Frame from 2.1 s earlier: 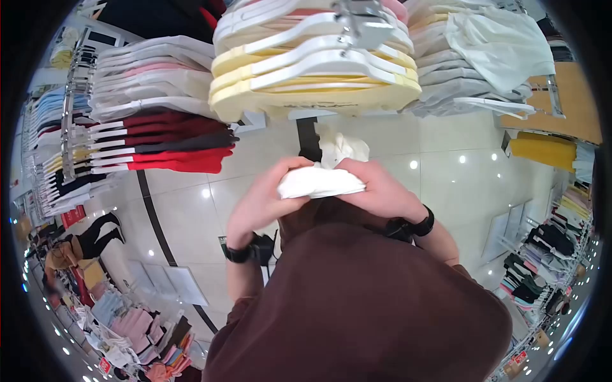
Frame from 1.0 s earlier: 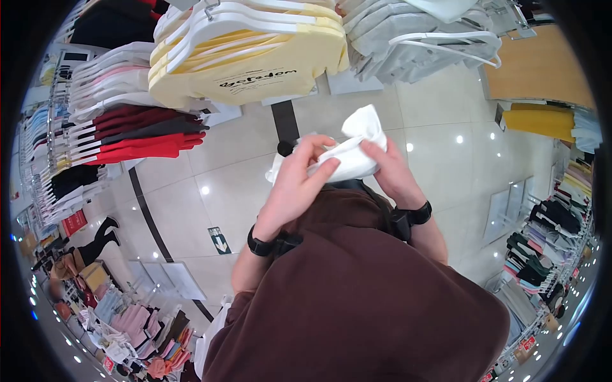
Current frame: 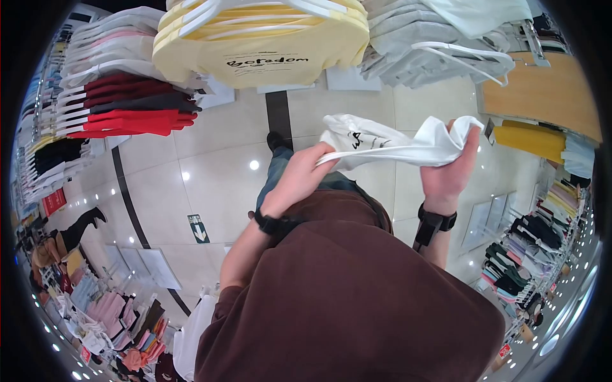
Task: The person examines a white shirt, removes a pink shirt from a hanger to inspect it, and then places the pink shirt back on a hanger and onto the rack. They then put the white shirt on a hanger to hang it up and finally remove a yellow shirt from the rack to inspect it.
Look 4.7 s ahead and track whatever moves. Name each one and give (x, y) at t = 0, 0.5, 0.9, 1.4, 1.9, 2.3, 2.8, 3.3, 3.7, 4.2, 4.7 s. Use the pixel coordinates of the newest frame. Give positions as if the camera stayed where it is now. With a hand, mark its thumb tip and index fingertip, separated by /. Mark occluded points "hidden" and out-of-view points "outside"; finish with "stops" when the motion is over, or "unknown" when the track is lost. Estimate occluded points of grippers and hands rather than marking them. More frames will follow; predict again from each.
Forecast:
white T-shirt with black lettering: (397, 145) (390, 149) (379, 139) (317, 140) (335, 145) (337, 149) (341, 157) (294, 131) (253, 110) (194, 95) (193, 87)
left hand: (334, 159)/(334, 156) (311, 182)/(311, 178) (371, 170)/(366, 147) (318, 137)/(327, 130) (319, 139)/(324, 116) (311, 161)/(316, 154) (319, 152)/(318, 147) (219, 135)/(214, 125) (193, 110)/(197, 103) (194, 101)/(197, 98) (191, 94)/(196, 86)
right hand: (474, 130)/(457, 123) (453, 131)/(434, 123) (426, 131)/(387, 115) (352, 169)/(349, 150) (351, 160)/(346, 150) (351, 163)/(352, 156) (361, 151)/(358, 152) (366, 140)/(361, 136) (342, 114)/(341, 111) outside outside

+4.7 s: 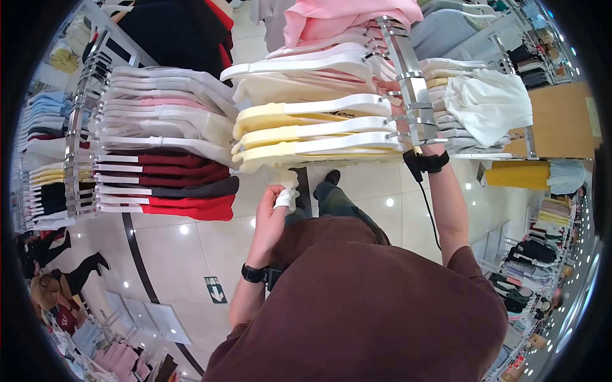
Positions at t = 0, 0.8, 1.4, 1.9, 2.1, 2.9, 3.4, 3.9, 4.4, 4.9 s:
white T-shirt with black lettering: (286, 192) (292, 193) (298, 191) (317, 195) (320, 198) (374, 179) (269, 222) (313, 198) (334, 198) (334, 195)
white hanger with metal hook: (368, 67) (395, 81) (456, 137) (494, 214) (490, 204) (414, 212) (352, 215) (361, 206) (354, 196) (356, 197)
left hand: (286, 200)/(288, 191) (288, 197)/(299, 189) (293, 191)/(303, 185) (312, 192)/(314, 183) (313, 188)/(311, 189) (345, 221)/(341, 212) (194, 264)/(196, 204) (247, 193)/(245, 188) (291, 192)/(289, 187) (311, 210)/(308, 194)
right hand: (395, 92)/(387, 83) (420, 118)/(425, 110) (487, 164)/(490, 169) (509, 227)/(492, 215) (507, 215)/(482, 210) (449, 172)/(421, 184) (380, 187)/(360, 204) (376, 197)/(377, 200) (357, 191)/(362, 193) (367, 201)/(366, 189)

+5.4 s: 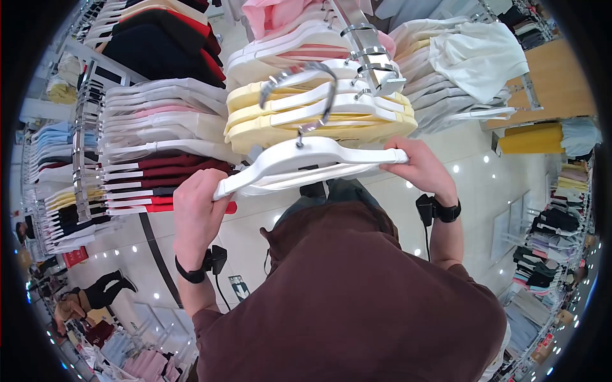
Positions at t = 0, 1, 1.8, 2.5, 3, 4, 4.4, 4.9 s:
white T-shirt with black lettering: (311, 178) (329, 170) (323, 177) (333, 154) (329, 133) (300, 132) stops
white hanger with metal hook: (306, 153) (348, 167) (337, 164) (347, 131) (342, 97) stops
left hand: (229, 188)/(223, 183) (292, 188)/(282, 175) (290, 179)/(284, 167) (303, 148)/(294, 142) (304, 118)/(299, 106) (236, 92)/(232, 88) (247, 85)/(248, 83) (249, 79)/(251, 79)
right hand: (383, 168)/(385, 157) (403, 160)/(419, 165) (388, 155)/(398, 157) (391, 144)/(396, 140) (389, 95)/(395, 97) (381, 60)/(381, 50) (372, 48)/(371, 41) (352, 38)/(347, 33)

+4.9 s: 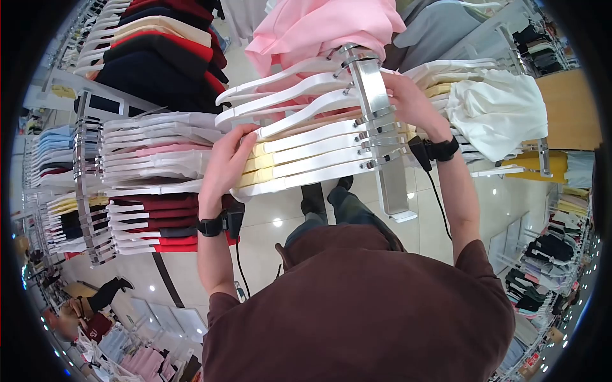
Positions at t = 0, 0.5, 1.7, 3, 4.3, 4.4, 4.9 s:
pink T-shirt with chest print: (325, 29) (325, 29) (325, 29) (304, 20) (331, 262) (350, 261) (389, 271)
white hanger with metal hook: (330, 82) (333, 85) (494, 112) (478, 191) (391, 270) (375, 288) (415, 306)
left hand: (254, 136)/(256, 131) (255, 140)/(257, 135) (317, 121)/(320, 97) outside (335, 280)/(329, 271) (362, 278)/(357, 269) (354, 277)/(355, 270)
right hand: (369, 93)/(363, 83) (367, 96)/(362, 91) (529, 135)/(534, 127) (472, 209)/(466, 214) (395, 252)/(394, 245) (379, 282)/(376, 270) (422, 294)/(423, 291)

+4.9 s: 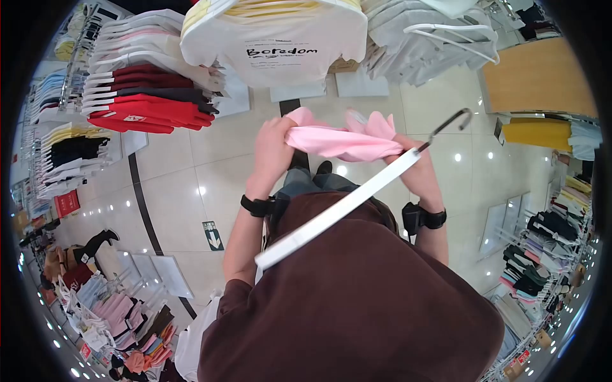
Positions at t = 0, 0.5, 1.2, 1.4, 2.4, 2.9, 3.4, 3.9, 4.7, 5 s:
pink T-shirt with chest print: (342, 140) (336, 166) (327, 151) (325, 152) (327, 140) (325, 149) (311, 148) (306, 151) (319, 139) (337, 141)
white hanger with metal hook: (378, 181) (394, 188) (363, 174) (371, 155) (435, 94) (390, 80) (351, 123) (343, 136) (348, 133) (353, 126)
left hand: (292, 134)/(292, 125) (328, 139)/(341, 141) (267, 163)/(272, 147) (268, 156)/(274, 141) (298, 124)/(312, 128) (296, 129)/(310, 117) (253, 125)/(270, 110) (235, 126)/(253, 111) (274, 128)/(277, 125) (294, 133)/(296, 129)
right hand: (384, 157)/(386, 154) (392, 161)/(392, 140) (381, 163)/(380, 157) (392, 153)/(391, 144) (452, 102)/(420, 111) (421, 95)/(388, 112) (406, 115)/(372, 123) (380, 123)/(371, 133) (369, 118)/(372, 127) (357, 114)/(361, 119)

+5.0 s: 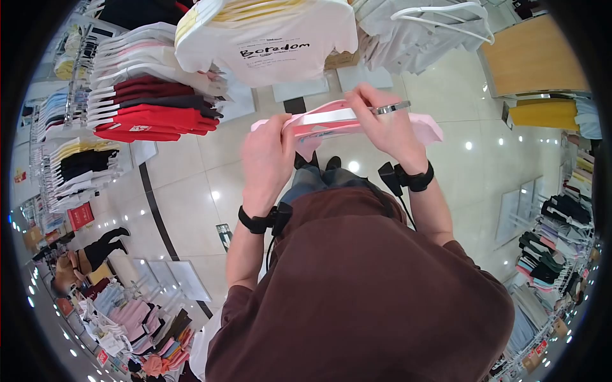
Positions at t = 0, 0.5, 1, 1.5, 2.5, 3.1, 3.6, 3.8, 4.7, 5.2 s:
pink T-shirt with chest print: (330, 131) (311, 130) (310, 126) (322, 107) (296, 85) (235, 23) (213, 24) (215, 16) (197, 11) (197, 11)
white hanger with metal hook: (344, 115) (333, 115) (299, 93) (335, 52) (316, 45) (264, 17) (263, 11) (261, 5) outside outside
left hand: (287, 127)/(289, 123) (272, 136)/(266, 127) (242, 138)/(234, 134) (221, 119)/(216, 112) (234, 97)/(225, 93) (194, 46)/(194, 41) (208, 36)/(204, 24) (212, 26)/(207, 16) outside outside
right hand: (346, 101)/(352, 106) (354, 127)/(348, 104) (378, 107)/(388, 102) (411, 71)/(421, 70) (375, 64)/(385, 63) (319, 21)/(330, 17) (306, 3)/outside outside outside outside

